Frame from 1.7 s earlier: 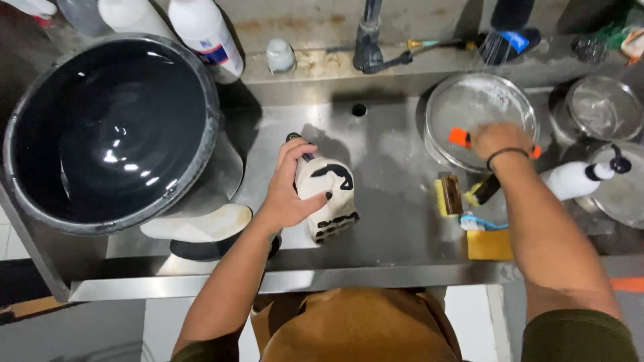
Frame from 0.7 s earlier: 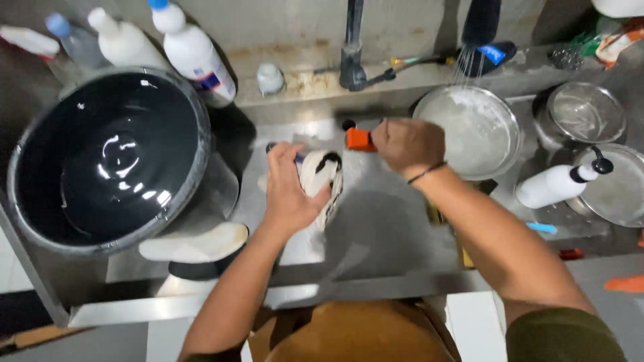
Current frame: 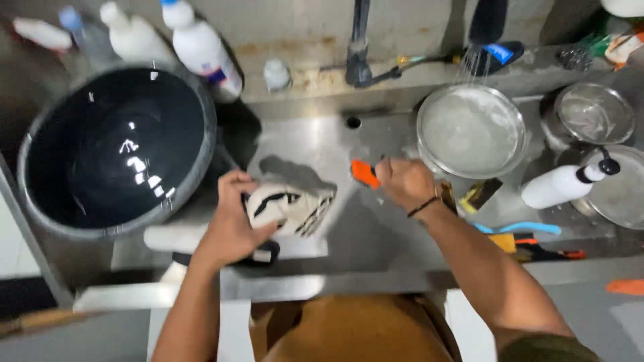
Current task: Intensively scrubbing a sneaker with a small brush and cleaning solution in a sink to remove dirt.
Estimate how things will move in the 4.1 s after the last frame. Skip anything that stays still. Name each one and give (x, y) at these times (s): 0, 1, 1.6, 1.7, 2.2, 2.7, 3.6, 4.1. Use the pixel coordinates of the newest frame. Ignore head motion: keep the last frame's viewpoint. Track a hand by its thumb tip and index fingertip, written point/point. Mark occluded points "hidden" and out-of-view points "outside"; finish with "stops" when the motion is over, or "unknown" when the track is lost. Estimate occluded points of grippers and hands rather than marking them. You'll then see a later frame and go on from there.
white and grey sneaker: (287, 209) (313, 191) (314, 195) (317, 199) (306, 199) (303, 201) (289, 211) (288, 212)
orange scrub brush: (370, 176) (337, 205) (339, 193) (345, 195) (474, 141) (370, 162) (334, 189) (323, 191)
left hand: (274, 224)/(253, 190) (307, 229)/(295, 196) (307, 231)/(299, 199) (303, 236)/(296, 206) (282, 246)/(277, 203) (295, 236)/(291, 196) (280, 252)/(287, 216) (279, 263)/(284, 217)
right hand: (378, 162)/(394, 181) (345, 199)/(354, 206) (359, 184)/(358, 190) (354, 187)/(356, 198) (477, 147)/(489, 138) (375, 152)/(383, 164) (339, 182)/(351, 187) (329, 176)/(342, 185)

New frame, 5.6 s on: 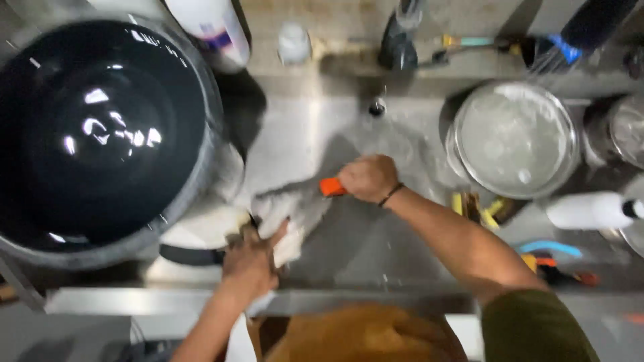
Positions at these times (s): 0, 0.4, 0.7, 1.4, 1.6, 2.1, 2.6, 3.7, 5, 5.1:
white and grey sneaker: (292, 214) (297, 218) (306, 221) (322, 215) (325, 212) (327, 205) (317, 212) (311, 217) (338, 194) (334, 193)
orange scrub brush: (337, 186) (345, 183) (357, 186) (375, 191) (373, 187) (352, 204) (363, 154) (340, 174) (387, 154) (388, 163)
left hand: (283, 271)/(287, 220) (282, 270)/(290, 221) (298, 264)/(314, 222) (324, 263)/(334, 224) (326, 263)/(329, 218) (335, 263)/(323, 210) (320, 268)/(315, 213) (296, 265)/(302, 219) (355, 255)/(338, 222) (334, 258)/(323, 220)
right hand: (348, 176)/(353, 182) (353, 174)/(364, 180) (370, 186)/(383, 183) (383, 183)/(395, 199) (376, 181)/(394, 195) (364, 207)/(372, 200) (372, 149)/(380, 160) (351, 162)/(365, 173) (356, 179)/(370, 162) (365, 180)/(370, 166)

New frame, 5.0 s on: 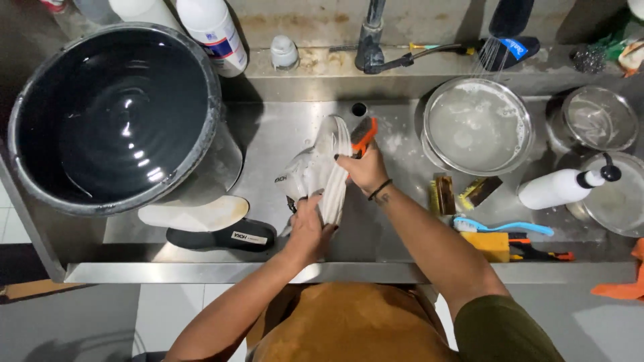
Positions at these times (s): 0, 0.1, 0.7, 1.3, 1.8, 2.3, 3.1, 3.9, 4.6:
white and grey sneaker: (322, 173) (319, 173) (324, 191) (333, 183) (339, 197) (336, 193) (333, 198) (317, 197) (314, 196)
orange scrub brush: (364, 139) (365, 146) (428, 126) (375, 127) (341, 146) (375, 140) (372, 154) (340, 154) (342, 164)
left hand: (338, 225)/(322, 196) (320, 229)/(310, 195) (331, 181)/(306, 152) (343, 163)/(314, 139) (349, 170)/(324, 147) (347, 174)/(321, 149) (336, 185)/(305, 163) (311, 185)/(279, 167) (301, 182)/(270, 165)
right hand: (339, 162)/(351, 147) (346, 161)/(350, 149) (427, 145)/(429, 130) (396, 121)/(394, 135) (365, 123)/(383, 154) (391, 125)/(408, 148) (392, 143)/(401, 165) (363, 142)/(369, 168) (361, 155)/(368, 176)

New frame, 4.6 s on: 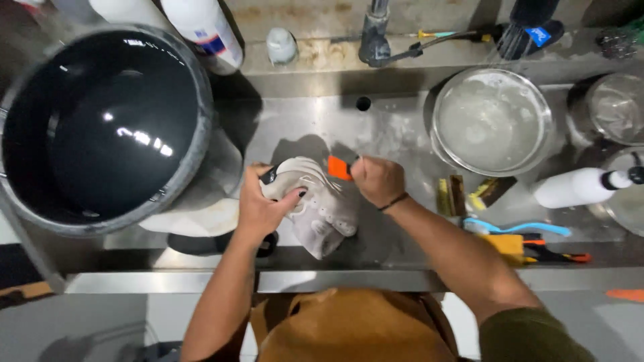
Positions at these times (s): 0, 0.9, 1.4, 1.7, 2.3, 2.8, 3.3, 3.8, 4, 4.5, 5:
white and grey sneaker: (315, 204) (329, 209) (334, 205) (341, 211) (321, 197) (335, 182) (336, 190) (329, 196) (333, 187) (329, 197) (321, 191)
orange scrub brush: (344, 169) (331, 157) (357, 155) (339, 157) (427, 130) (412, 122) (359, 156) (322, 182) (351, 162) (328, 175) (471, 124)
left hand: (301, 190)/(268, 172) (328, 188)/(298, 162) (333, 187)/(302, 161) (340, 184)/(309, 159) (309, 182)/(283, 159) (320, 194)/(306, 163) (317, 206)/(303, 181) (321, 204)/(303, 179) (313, 206)/(298, 184) (316, 205)/(299, 181) (323, 190)/(302, 165)
right hand: (365, 159)/(372, 180) (355, 152)/(366, 177) (380, 142)/(386, 167) (363, 143)/(378, 162) (441, 129)/(448, 139) (430, 126)/(429, 121) (370, 147)/(379, 158) (333, 166)/(354, 184) (363, 146)/(381, 162) (338, 162)/(359, 178) (487, 130)/(488, 138)

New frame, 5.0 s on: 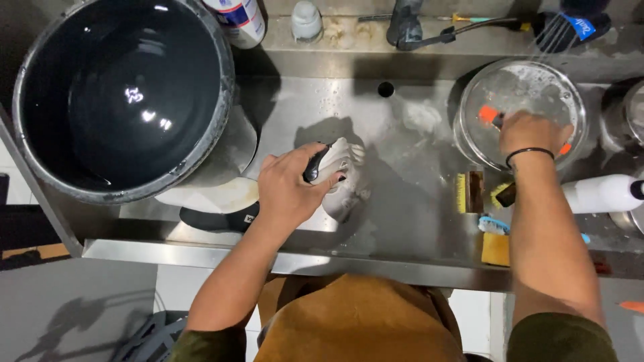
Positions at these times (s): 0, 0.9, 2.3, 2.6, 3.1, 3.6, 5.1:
white and grey sneaker: (339, 177) (361, 166) (357, 174) (357, 177) (364, 175) (359, 178) (361, 182)
orange scrub brush: (498, 120) (377, 124) (389, 141) (351, 164) (361, 136) (354, 151) (373, 136)
left hand: (341, 176)/(322, 148) (375, 149)/(349, 119) (342, 224)/(324, 183) (341, 219)/(324, 185) (338, 215)/(327, 189) (341, 217)/(328, 195) (317, 222)/(314, 221)
right hand: (515, 126)/(514, 135) (410, 102)/(415, 133) (403, 131)/(410, 145) (367, 152)/(379, 167) (366, 131)/(375, 140) (373, 140)/(380, 150) (380, 139)/(394, 147)

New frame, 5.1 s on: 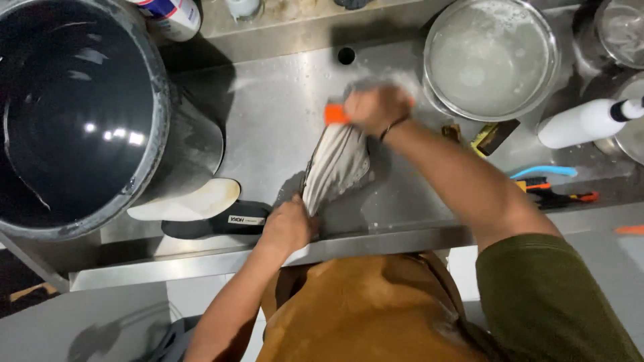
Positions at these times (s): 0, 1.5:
orange scrub brush: (341, 114) (360, 111)
left hand: (300, 214)/(298, 213) (316, 227)/(296, 202)
right hand: (349, 115)/(365, 120) (371, 104)/(376, 120)

